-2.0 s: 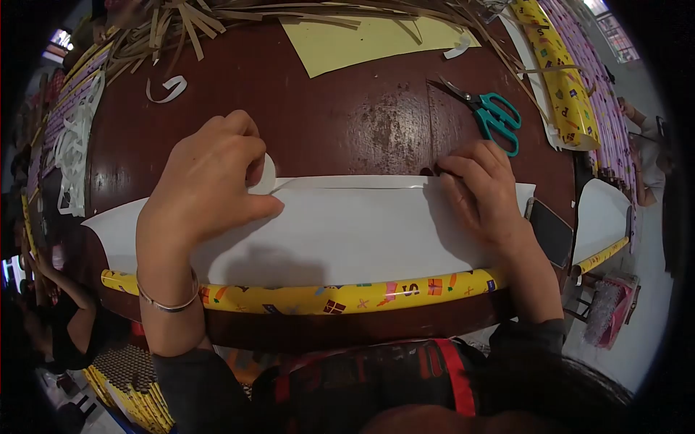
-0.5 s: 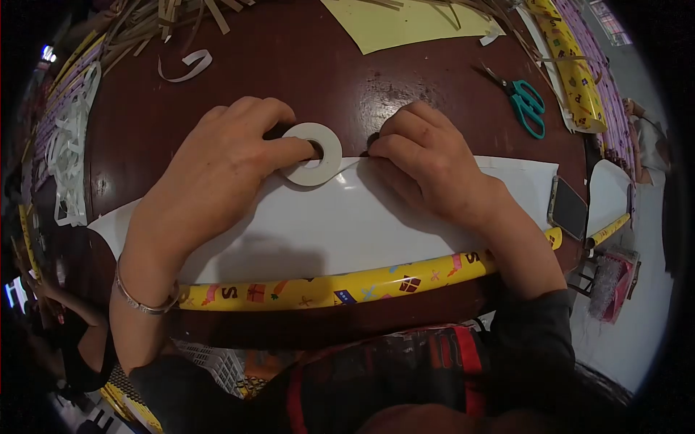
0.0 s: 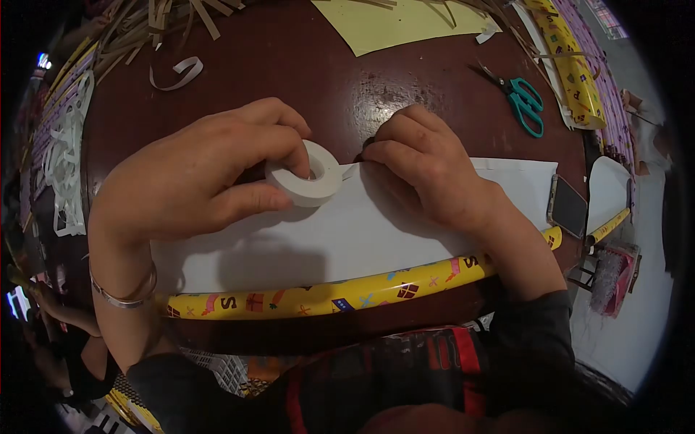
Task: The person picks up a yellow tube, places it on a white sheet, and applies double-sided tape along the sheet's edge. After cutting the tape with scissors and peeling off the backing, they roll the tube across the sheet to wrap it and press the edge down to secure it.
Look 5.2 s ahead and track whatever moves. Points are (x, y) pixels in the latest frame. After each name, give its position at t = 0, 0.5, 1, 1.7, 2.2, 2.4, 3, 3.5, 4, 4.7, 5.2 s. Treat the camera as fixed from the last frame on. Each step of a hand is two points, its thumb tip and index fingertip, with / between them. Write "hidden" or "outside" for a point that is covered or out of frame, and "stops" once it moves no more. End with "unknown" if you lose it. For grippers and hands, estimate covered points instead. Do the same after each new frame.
white double-sided tape roll: (305, 174) (301, 169) (261, 207) (177, 218) (157, 205) (155, 211) (132, 216) (134, 211) (134, 207) (132, 209) (133, 203)
left hand: (279, 210)/(285, 174) (321, 202)/(257, 169) (267, 243)/(230, 205) (191, 236)/(177, 232) (166, 213)/(154, 214) (166, 220)/(151, 224) (150, 216)/(126, 224) (153, 214)/(128, 217) (153, 209)/(128, 213) stops
right hand: (382, 165)/(375, 156) (377, 166)/(373, 157) (377, 168)/(372, 160) (379, 169)/(370, 159) (380, 169)/(365, 155) (384, 173)/(357, 160) (383, 177)/(350, 166) stops

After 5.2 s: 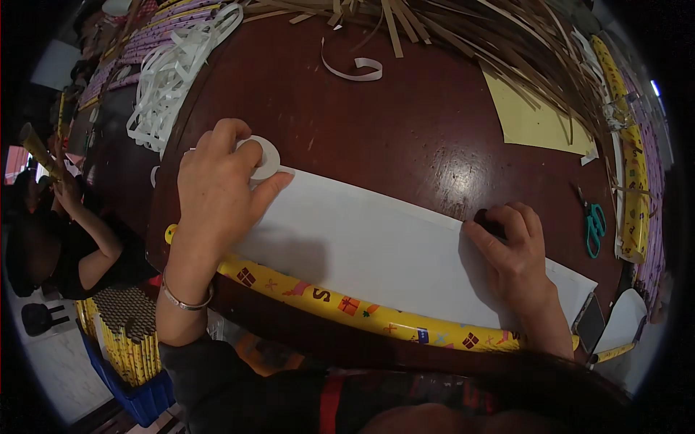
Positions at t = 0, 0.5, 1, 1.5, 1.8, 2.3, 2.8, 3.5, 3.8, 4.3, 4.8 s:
white double-sided tape roll: (258, 157) (258, 159) (258, 162) (259, 158) (260, 157) (270, 158) hidden hidden hidden (253, 168) (250, 171)
left hand: (279, 177)/(251, 163) (276, 181)/(248, 167) (276, 179)/(250, 170) (274, 176)/(250, 167) (274, 175)/(251, 167) (276, 172)/(255, 165) (285, 174)/(262, 167) (290, 173)/(269, 164) (288, 172)/(266, 162) (253, 194)/(245, 167) (250, 190)/(240, 170)
right hand: (484, 246)/(472, 225) (488, 246)/(473, 223) (492, 245)/(475, 220) (487, 244)/(473, 222) (486, 245)/(473, 223) (489, 245)/(476, 221) (490, 235)/(479, 216) (365, 251)/(338, 235) (368, 228)/(343, 210) (361, 223)/(343, 200) (355, 220)/(339, 197)

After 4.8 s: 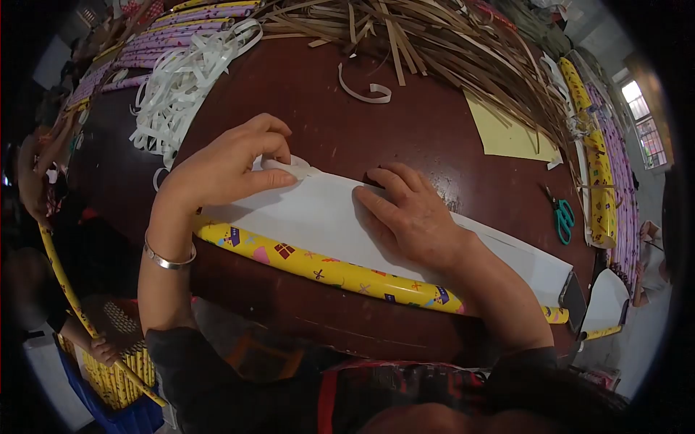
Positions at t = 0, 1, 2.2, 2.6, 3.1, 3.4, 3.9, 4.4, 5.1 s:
white double-sided tape roll: (287, 168) (249, 140) hidden hidden hidden hidden (206, 153) stops
left hand: (286, 184)/(276, 167) (267, 153)/(239, 138) (229, 156)/(208, 157) (226, 155)/(203, 156) (221, 154)/(201, 152) (220, 155)/(199, 152) (221, 151)/(198, 152) (216, 152)/(194, 155) (218, 162)/(199, 157)

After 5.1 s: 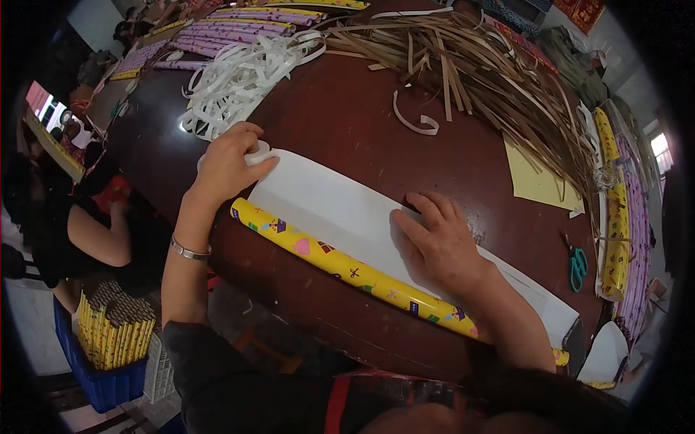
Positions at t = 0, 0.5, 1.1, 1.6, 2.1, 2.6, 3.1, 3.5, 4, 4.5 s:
white double-sided tape roll: (257, 153) (262, 154) (257, 145) (259, 147) (256, 148) (253, 152) (245, 161) (251, 211) (262, 227) (265, 228)
left hand: (271, 160)/(252, 152) (270, 160)/(254, 151) (268, 153)/(248, 149) (274, 152)/(250, 155) (270, 151)/(251, 141) (255, 163)/(255, 131) (249, 163)/(243, 146) (261, 205)/(249, 186) (272, 225)/(261, 205) (280, 226)/(265, 202)
right hand: (407, 238)/(398, 215) (406, 238)/(399, 215) (409, 238)/(399, 215) (406, 238)/(399, 217) (407, 239)/(398, 215) (408, 240)/(399, 217) (409, 241)/(408, 221) (415, 238)/(430, 234) (434, 236)/(444, 229) (580, 276)/(585, 254)

